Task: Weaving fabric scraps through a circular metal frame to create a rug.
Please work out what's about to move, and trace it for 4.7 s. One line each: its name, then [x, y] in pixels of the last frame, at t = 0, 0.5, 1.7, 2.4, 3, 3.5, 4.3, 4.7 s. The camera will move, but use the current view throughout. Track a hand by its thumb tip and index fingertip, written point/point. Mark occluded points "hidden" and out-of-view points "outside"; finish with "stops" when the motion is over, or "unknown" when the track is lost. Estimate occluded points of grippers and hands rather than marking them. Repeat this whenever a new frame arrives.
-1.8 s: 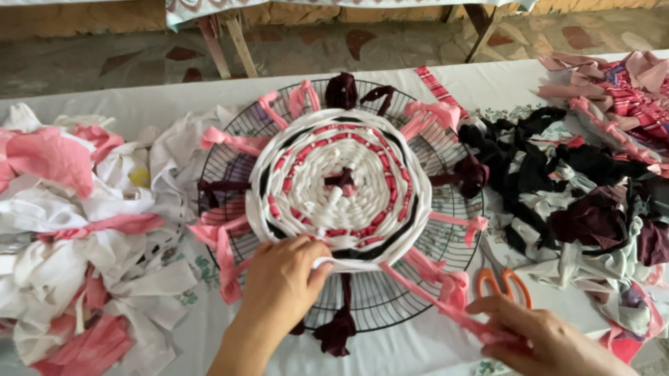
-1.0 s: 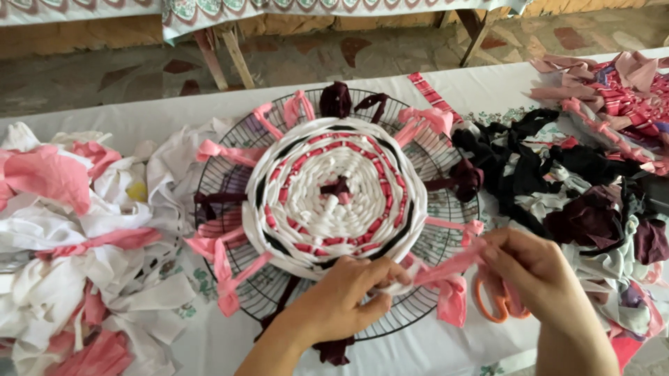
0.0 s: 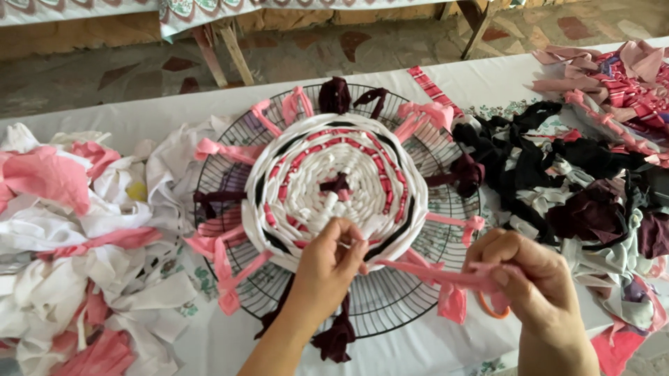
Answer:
pink fabric strip: [450, 276] [418, 263] [363, 286] [379, 293] [371, 274] [320, 220] [365, 238] [365, 238]
left hand: [365, 248]/[361, 245] [376, 272]/[384, 255] [369, 275]/[367, 260] [374, 284]/[375, 267] [360, 262]/[355, 250] [312, 218]/[301, 194] [362, 271]/[363, 265] [363, 274]/[367, 267]
right hand: [497, 275]/[482, 276] [485, 267]/[429, 237] [381, 277]/[379, 266] [377, 281]/[384, 272] [381, 280]/[376, 268] [376, 279]/[380, 274] [385, 270]/[381, 262] [382, 275]/[391, 257]

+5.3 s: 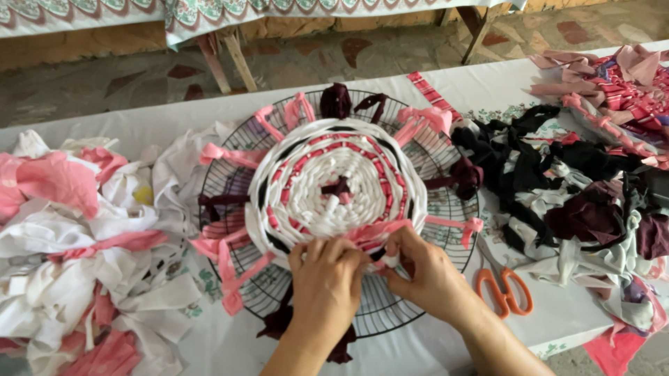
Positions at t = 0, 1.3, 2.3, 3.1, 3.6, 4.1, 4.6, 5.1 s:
pink fabric strip: [374, 234] [377, 239] [383, 245] [386, 256] [379, 281] [365, 308] [340, 306] [343, 304]
left hand: [362, 265]/[364, 261] [365, 284]/[358, 283] [368, 290]/[373, 286] [379, 328]/[382, 314] [384, 318]/[378, 320] [355, 340]/[343, 327] [326, 324]/[323, 314] [312, 329]/[311, 327]
right hand: [391, 279]/[394, 257] [406, 259]/[410, 256] [403, 270]/[401, 262] [391, 288]/[380, 280] [383, 272]/[381, 262] [385, 267]/[382, 261] [401, 270]/[395, 251] [422, 255]/[422, 248]

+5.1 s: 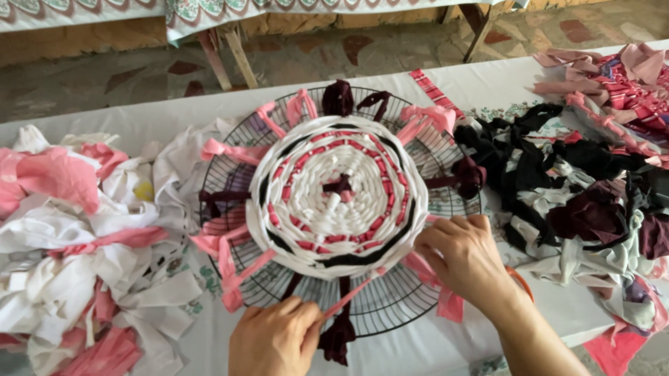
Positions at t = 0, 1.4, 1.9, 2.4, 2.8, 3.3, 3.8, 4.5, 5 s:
pink fabric strip: [343, 301] hidden hidden [379, 267] [374, 272] [348, 305] [391, 356] stops
dark maroon fabric strip: [339, 334] [339, 334] [339, 334] [339, 334] [339, 334] [339, 334] [339, 334] [361, 319] [369, 324]
left hand: [311, 326]/[311, 324] [387, 268]/[385, 268] [371, 278]/[370, 263] [366, 270]/[363, 272] [363, 270]/[355, 274] [342, 325]/[319, 313] [349, 332]/[351, 295] [356, 313]/[366, 303] [356, 333]/[374, 297]
right hand: [422, 252]/[422, 245] [436, 285]/[418, 281] [410, 259]/[411, 248] [404, 271]/[405, 262] [407, 265]/[408, 259] [405, 261]/[403, 240] [398, 335]/[389, 308] [379, 332]/[384, 318] [377, 332]/[387, 317]

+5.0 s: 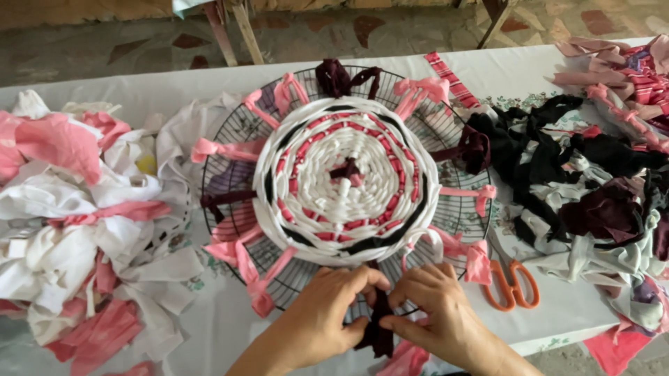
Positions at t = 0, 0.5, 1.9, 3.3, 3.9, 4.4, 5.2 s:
dark maroon fabric strip: [380, 320] [388, 323] [398, 331] [405, 320] [404, 319] [413, 329] [433, 356]
left hand: [362, 325]/[383, 291] [378, 328]/[372, 313] [384, 327]/[379, 321] [391, 318]/[389, 325] [381, 312]/[381, 285] [397, 319]/[400, 307] [420, 365]/[451, 336]
right hand: [384, 326]/[394, 311] [397, 316]/[400, 312] [401, 312]/[401, 305] [416, 316]/[411, 307] [439, 297]/[426, 288] [416, 325]/[412, 312] [415, 337]/[397, 305]

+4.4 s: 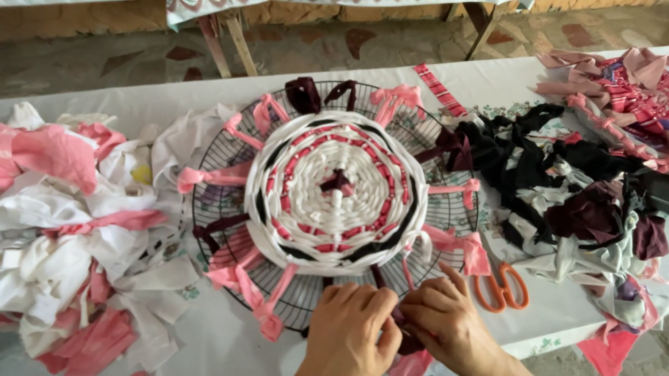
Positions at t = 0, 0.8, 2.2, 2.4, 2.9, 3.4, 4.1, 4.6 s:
dark maroon fabric strip: [403, 329] [422, 354] [390, 325] [387, 319] [404, 351] [381, 313] [460, 360] [420, 349]
left hand: [387, 319]/[389, 307] [408, 361]/[437, 332] [371, 293]/[369, 283] [370, 297]/[369, 298] [384, 321]/[403, 296] [375, 297]/[379, 288] [428, 352]/[430, 346] [413, 339]/[417, 331]
right hand: [407, 325]/[403, 313] [405, 337]/[388, 305] [407, 318]/[387, 291] [408, 346]/[408, 335] outside [378, 344]/[384, 321] [473, 326]/[460, 311] [415, 314]/[418, 288]

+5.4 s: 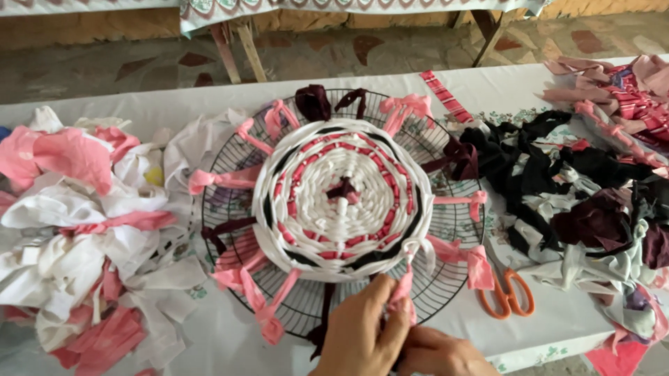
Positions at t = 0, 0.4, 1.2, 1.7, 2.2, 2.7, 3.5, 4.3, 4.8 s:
pink fabric strip: [402, 297] [407, 300] [415, 295] [407, 296] [403, 291] [370, 288] [293, 279] [296, 279] [291, 282]
dark maroon fabric strip: [400, 355] [400, 355] [422, 345] [389, 284] [377, 283] [426, 279] [401, 268] [395, 275] [393, 273]
left hand: [406, 309]/[401, 306] [399, 316]/[397, 298] [397, 318]/[409, 306] [392, 304]/[384, 280] [393, 314]/[390, 317] [345, 297]/[338, 293] [373, 296]/[367, 270] [360, 291]/[363, 288] [352, 292]/[356, 286]
right hand: [412, 367]/[396, 353] [407, 364]/[405, 362] outside/[453, 375] [398, 282]/[397, 267] [400, 320]/[401, 308] [456, 278]/[453, 272] [406, 289]/[423, 265] [416, 281]/[420, 275] [417, 279]/[419, 273]

